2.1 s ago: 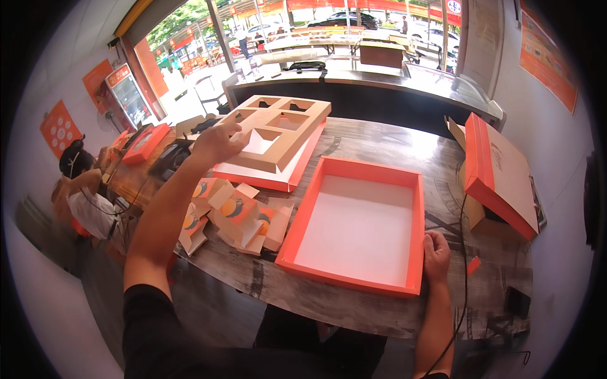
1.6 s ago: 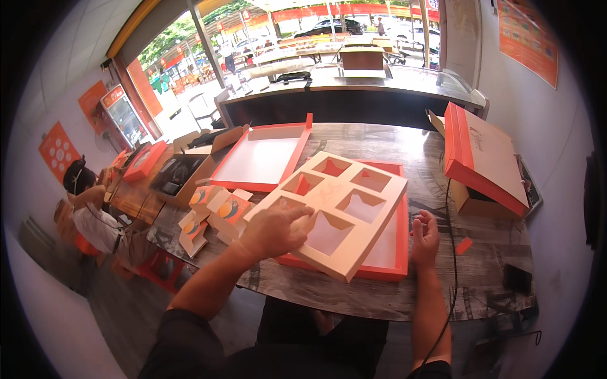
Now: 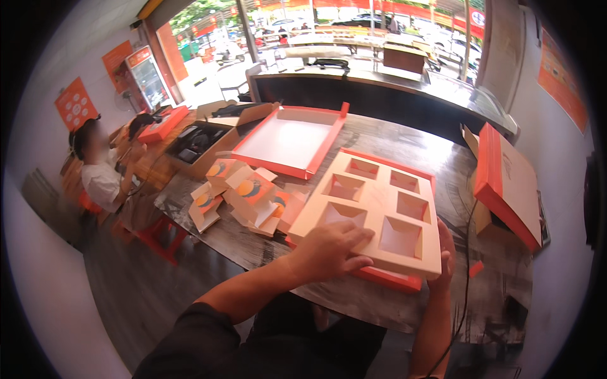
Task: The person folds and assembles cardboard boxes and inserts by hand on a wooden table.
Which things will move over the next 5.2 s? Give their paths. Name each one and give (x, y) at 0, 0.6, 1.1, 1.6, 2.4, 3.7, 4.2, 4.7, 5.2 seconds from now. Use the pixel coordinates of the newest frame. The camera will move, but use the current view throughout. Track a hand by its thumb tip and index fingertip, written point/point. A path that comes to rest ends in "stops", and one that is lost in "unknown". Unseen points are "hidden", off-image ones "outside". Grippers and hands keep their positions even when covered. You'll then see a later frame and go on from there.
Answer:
tan six-hole cardboard insert: (374, 208) (371, 211) (374, 219) (379, 223) (373, 228) (375, 228) (374, 221) stops
red box base: (374, 214) (374, 214) (374, 214) (374, 214) (374, 214) (375, 229) stops
left hand: (370, 262)/(371, 233) (335, 190)/(326, 171) (339, 189)/(334, 171) (344, 201)/(340, 185) (316, 266)/(317, 227) (309, 260)/(314, 237) (309, 261)/(314, 242) (312, 262)/(314, 237) (314, 263)/(318, 238)
right hand: (450, 256)/(441, 219) (433, 253)/(432, 225) (430, 245)/(433, 227) (436, 247)/(438, 228) (443, 286)/(442, 252) (425, 296)/(427, 284) (424, 292)/(425, 287) (398, 265)/(414, 245) (361, 256)/(387, 229)

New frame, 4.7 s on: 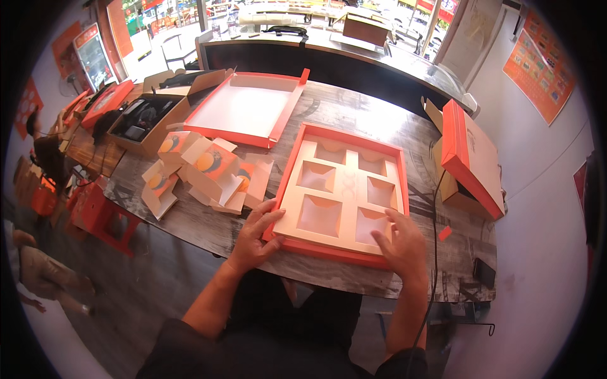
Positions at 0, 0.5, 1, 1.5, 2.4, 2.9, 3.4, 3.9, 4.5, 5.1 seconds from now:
tan six-hole cardboard insert: (347, 189) (347, 190) (348, 186) (350, 187) (350, 191) (358, 202) (359, 204) (356, 198) (353, 200) (349, 200)
red box base: (345, 193) (349, 194) (347, 193) (348, 193) (345, 198) (350, 204) stops
left hand: (283, 238)/(283, 212) (285, 239)/(287, 212) (285, 242)/(286, 214) (286, 242)/(280, 209) (296, 260)/(288, 220) (295, 260)/(289, 229) (299, 230)/(294, 204) (323, 144)/(318, 129) (329, 142)/(321, 128) (330, 146)/(324, 142)
right hand: (374, 232)/(387, 212) (333, 226)/(357, 197) (336, 224)/(357, 196) (337, 223)/(357, 195) (342, 233)/(362, 203) (353, 244)/(371, 219) (409, 233)/(422, 215) (400, 235)/(416, 215) (394, 243)/(410, 220) (395, 240)/(406, 224)

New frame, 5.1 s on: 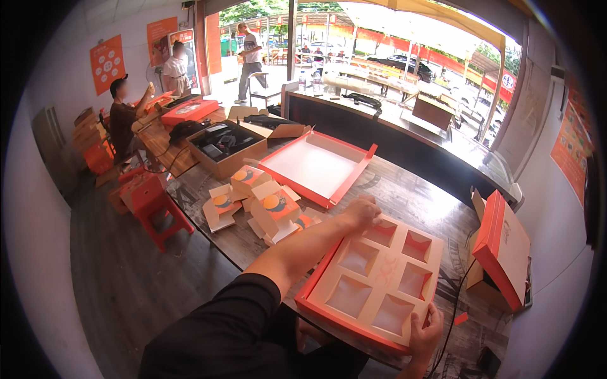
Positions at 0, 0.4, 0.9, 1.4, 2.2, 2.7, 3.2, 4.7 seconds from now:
red box base: (378, 275) (381, 277) (383, 278) (370, 278) (372, 279) (375, 273) (366, 275) (359, 271)
left hand: (381, 221)/(377, 216) (396, 247)/(399, 226) (382, 278)/(390, 251) (356, 283)/(364, 250) (324, 306)/(344, 278) (336, 279)/(344, 260) (313, 290)/(310, 271) (317, 284)/(314, 264)
right hand: (414, 316)/(428, 304) (407, 315)/(424, 302) (395, 320)/(418, 301) (392, 343)/(410, 308) (391, 344)/(410, 310) (416, 311)/(425, 297) (414, 306)/(426, 295) (406, 304)/(418, 294)

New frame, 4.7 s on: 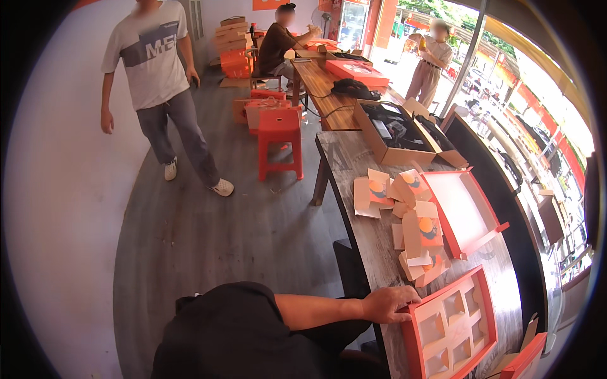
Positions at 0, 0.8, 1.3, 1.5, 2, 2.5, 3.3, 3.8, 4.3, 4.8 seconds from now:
right hand: (445, 374)/(454, 371) outside outside outside outside outside stops

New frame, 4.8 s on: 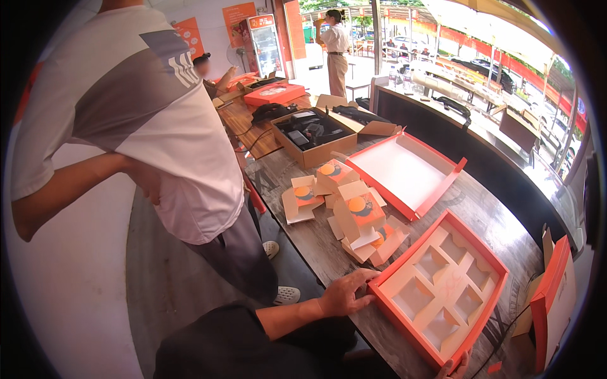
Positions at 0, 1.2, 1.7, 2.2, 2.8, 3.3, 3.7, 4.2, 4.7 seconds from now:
left hand: (371, 298)/(378, 273) (372, 298)/(378, 273) (373, 298)/(379, 273) (368, 294)/(372, 277) (370, 295)/(376, 282) (367, 294)/(374, 285) (367, 296)/(374, 286) (535, 293)/(575, 230) (424, 311)/(442, 297)

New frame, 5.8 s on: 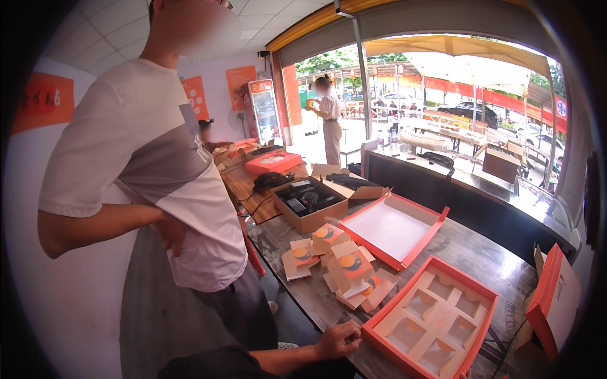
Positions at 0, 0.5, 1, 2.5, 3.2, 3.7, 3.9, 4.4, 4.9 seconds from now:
red box base: (436, 321) (436, 322) (428, 319) (423, 322) stops
small printed carton: (350, 265) (350, 265) (350, 265) (353, 265) (378, 354) (377, 362) (375, 368) (375, 362) (358, 365)
left hand: (360, 340)/(356, 336) (360, 339)/(359, 335) (358, 340)/(358, 336) (352, 272)/(357, 259) (368, 372)/(374, 335) (362, 369)/(377, 343) (362, 371)/(375, 354) (363, 364)/(378, 351) (359, 350)/(374, 353)
right hand: outside/(465, 374) outside/(463, 374) outside/(463, 376) (447, 375)/(467, 367) (381, 372)/(401, 354) outside/(393, 364) outside/(390, 368) (382, 373)/(395, 362) (363, 378)/(382, 351)

